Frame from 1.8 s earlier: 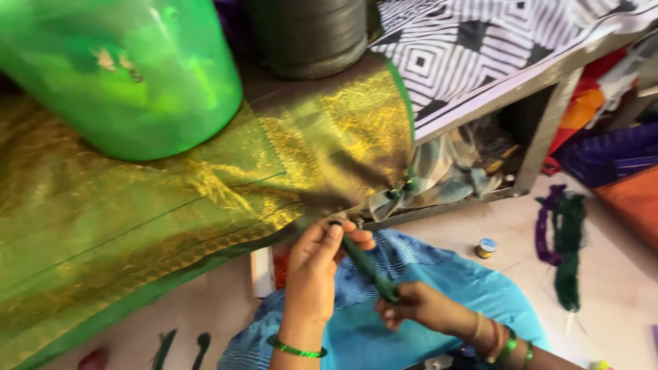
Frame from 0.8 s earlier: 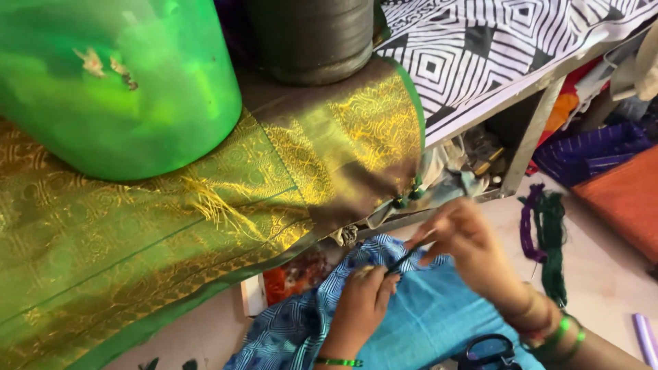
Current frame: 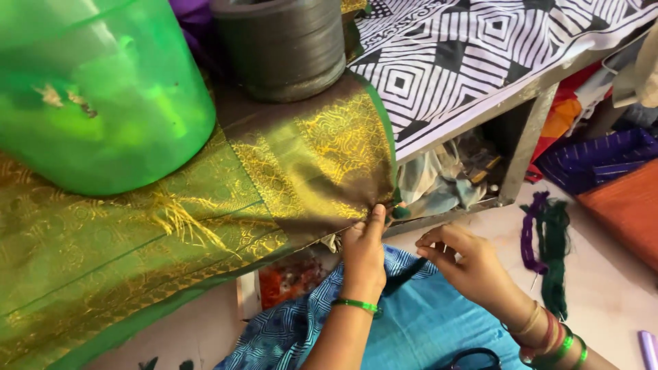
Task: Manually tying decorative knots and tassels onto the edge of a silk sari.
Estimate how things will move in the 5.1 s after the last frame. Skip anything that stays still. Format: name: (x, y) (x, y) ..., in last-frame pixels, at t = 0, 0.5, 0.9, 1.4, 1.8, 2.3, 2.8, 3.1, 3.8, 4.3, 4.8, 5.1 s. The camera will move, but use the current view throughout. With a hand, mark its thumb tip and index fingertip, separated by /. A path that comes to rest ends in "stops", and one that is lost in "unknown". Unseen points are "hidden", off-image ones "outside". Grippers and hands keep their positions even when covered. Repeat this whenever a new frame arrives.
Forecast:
green and gold silk sari: (180, 234) (186, 227) (180, 227) (182, 225) (185, 227) (191, 227) (189, 228) (191, 229) (197, 225) (196, 219) (195, 221) (192, 225)
dark green thread bundle: (405, 275) (392, 250) (384, 258) (384, 249) (383, 270) (376, 260) (383, 257) (383, 260) (387, 257) (382, 251) (385, 259) (374, 265)
steel needle: (436, 245) hidden hidden hidden hidden (382, 219) (387, 223) (388, 226) (394, 215) (392, 217) (394, 204) (402, 205)
left hand: (381, 208)/(395, 212) (369, 233)/(377, 238) (374, 242)/(378, 229) (377, 238)/(378, 227) (368, 234)/(372, 261) (368, 230)/(372, 236) (373, 229)/(394, 236) (374, 230)/(391, 228) (375, 229)/(390, 233) (369, 225)/(387, 234) (383, 238)/(389, 233) (368, 305)/(363, 307)
right hand: (424, 252)/(424, 244) (390, 234)/(388, 241) (395, 239)/(390, 240) (391, 236)/(387, 236) (399, 245)/(399, 220) (386, 236)/(388, 227) (402, 208)/(407, 208) (403, 209)/(407, 209) (403, 202)/(406, 204) (404, 204)/(408, 205) (406, 187)/(409, 190) (414, 184)/(418, 187)

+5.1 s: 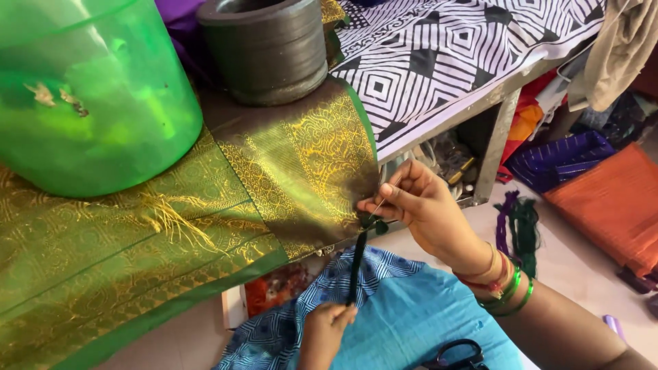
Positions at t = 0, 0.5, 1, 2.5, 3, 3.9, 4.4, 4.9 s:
green and gold silk sari: (170, 234) (170, 230) (179, 225) (172, 232) (171, 236) (173, 232) (174, 223) (182, 209)
dark green thread bundle: (357, 265) (370, 248) (366, 252) (415, 180) (390, 282) (368, 257) (364, 249) (360, 241)
steel needle: (379, 205) (376, 205) (379, 204) (500, 122) (441, 318) hidden hidden hidden
left hand: (354, 307)/(349, 309) (379, 233)/(387, 237) (350, 313)/(348, 292) (348, 225)/(362, 225) (361, 241)/(361, 235) (353, 228)/(362, 238) (352, 233)/(345, 233) (347, 213)/(348, 219)
right hand: (390, 184)/(394, 186) (383, 185)/(387, 185) (384, 185)/(390, 185) (546, 92)/(559, 100) (452, 290)/(441, 307) (363, 240)/(357, 249) (358, 216)/(345, 219) (394, 296)/(389, 289)

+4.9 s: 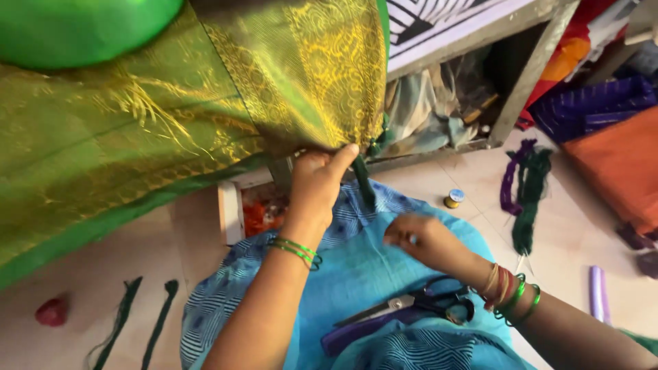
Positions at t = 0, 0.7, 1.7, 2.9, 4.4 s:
green and gold silk sari: (164, 121) (164, 111) (154, 121) (168, 133) (176, 143)
dark green thread bundle: (364, 183) (363, 177) (350, 186) (352, 175) (380, 213)
purple comb: (365, 330) (365, 330) (369, 339) (400, 177) (407, 322)
black-handled scissors: (416, 301) (413, 288) (412, 310) (452, 342) (452, 342)
left hand: (354, 150)/(354, 158) (349, 137)/(355, 134) (348, 142)/(356, 143) (350, 154)/(360, 160) (369, 184)/(365, 181)
right hand: (392, 246)/(388, 237) (403, 301)/(393, 283) (398, 331)/(392, 323) (416, 169)/(393, 161) (374, 173)/(367, 174)

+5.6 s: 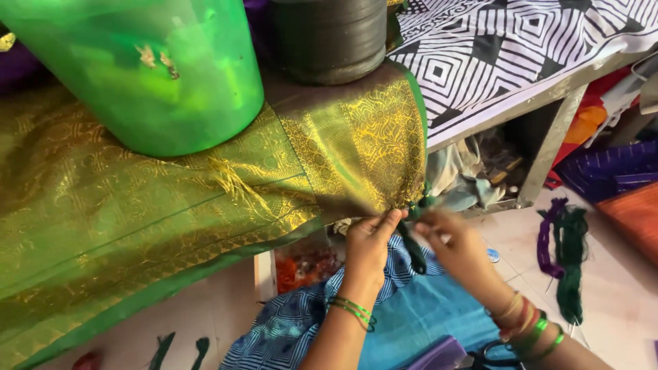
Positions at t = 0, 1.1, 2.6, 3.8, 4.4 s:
green and gold silk sari: (228, 198) (246, 189) (224, 184) (231, 182) (235, 183)
dark green thread bundle: (412, 247) hidden (397, 259) hidden hidden
gold thread strand: hidden (296, 195) (375, 219) (360, 208) (363, 205)
left hand: (397, 213)/(404, 211) (408, 206)/(391, 201) (385, 215)/(394, 214) (383, 217)/(388, 221) (377, 216)/(374, 215)
right hand: (417, 227)/(416, 222) (322, 212)/(315, 214) (403, 258)/(376, 227) (371, 216)/(364, 210) (367, 201)/(368, 194)

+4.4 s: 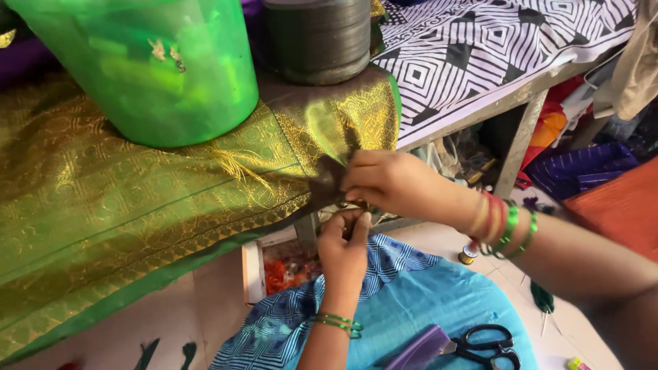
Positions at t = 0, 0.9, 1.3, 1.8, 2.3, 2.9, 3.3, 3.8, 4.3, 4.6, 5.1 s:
green and gold silk sari: (226, 187) (232, 191) (217, 193) (223, 192) (214, 199) stops
dark green thread bundle: hidden hidden (373, 245) hidden hidden (383, 230) (396, 229) (391, 225) (384, 208) (399, 199) (394, 228)
gold thread strand: (353, 206) (362, 213) (366, 216) (371, 215) (375, 213) (368, 211) (362, 213) (367, 216) (370, 213) (382, 215) (372, 214)
left hand: (366, 217)/(363, 216) (366, 219)/(364, 212) (364, 226)/(364, 221) (362, 219)/(356, 218) (372, 222)/(370, 218) (357, 214)/(359, 222) (348, 216)/(349, 218) (359, 223)/(354, 221) (376, 223)/(371, 226) (382, 223)/(377, 219) (373, 223)/(373, 221)
right hand: (356, 201)/(357, 195) (368, 203)/(357, 199) (382, 222)/(377, 215) (363, 209)/(354, 202) (387, 212)/(382, 210) (379, 212)/(375, 214) (377, 213)/(376, 216) (378, 213)/(376, 215) (378, 210)/(378, 210) (391, 224)/(390, 218) (386, 214)/(374, 196)

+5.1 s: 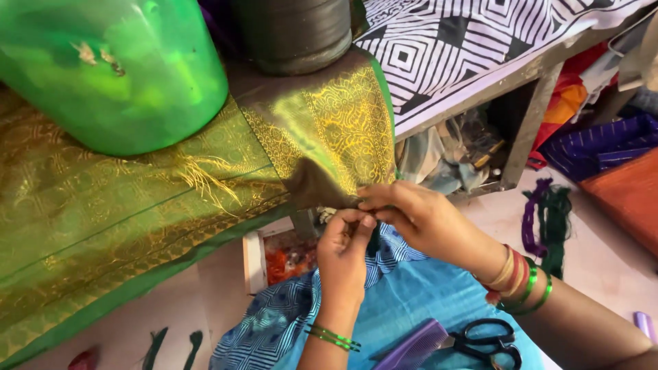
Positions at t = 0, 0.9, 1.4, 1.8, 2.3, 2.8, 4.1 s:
dark green thread bundle: (373, 239) (399, 238) (374, 206) (374, 218) stops
left hand: (370, 219)/(370, 217) (378, 226)/(376, 226) (383, 230)/(376, 222) (356, 212)/(361, 194) (358, 212)/(359, 200) (354, 210)/(355, 198) (367, 209)/(363, 208)
right hand: (381, 211)/(368, 193) (395, 197)/(386, 189) (383, 215)/(380, 210) (388, 212)/(386, 206) (392, 203)/(389, 197) (392, 200)/(392, 195) (379, 202)/(371, 179)

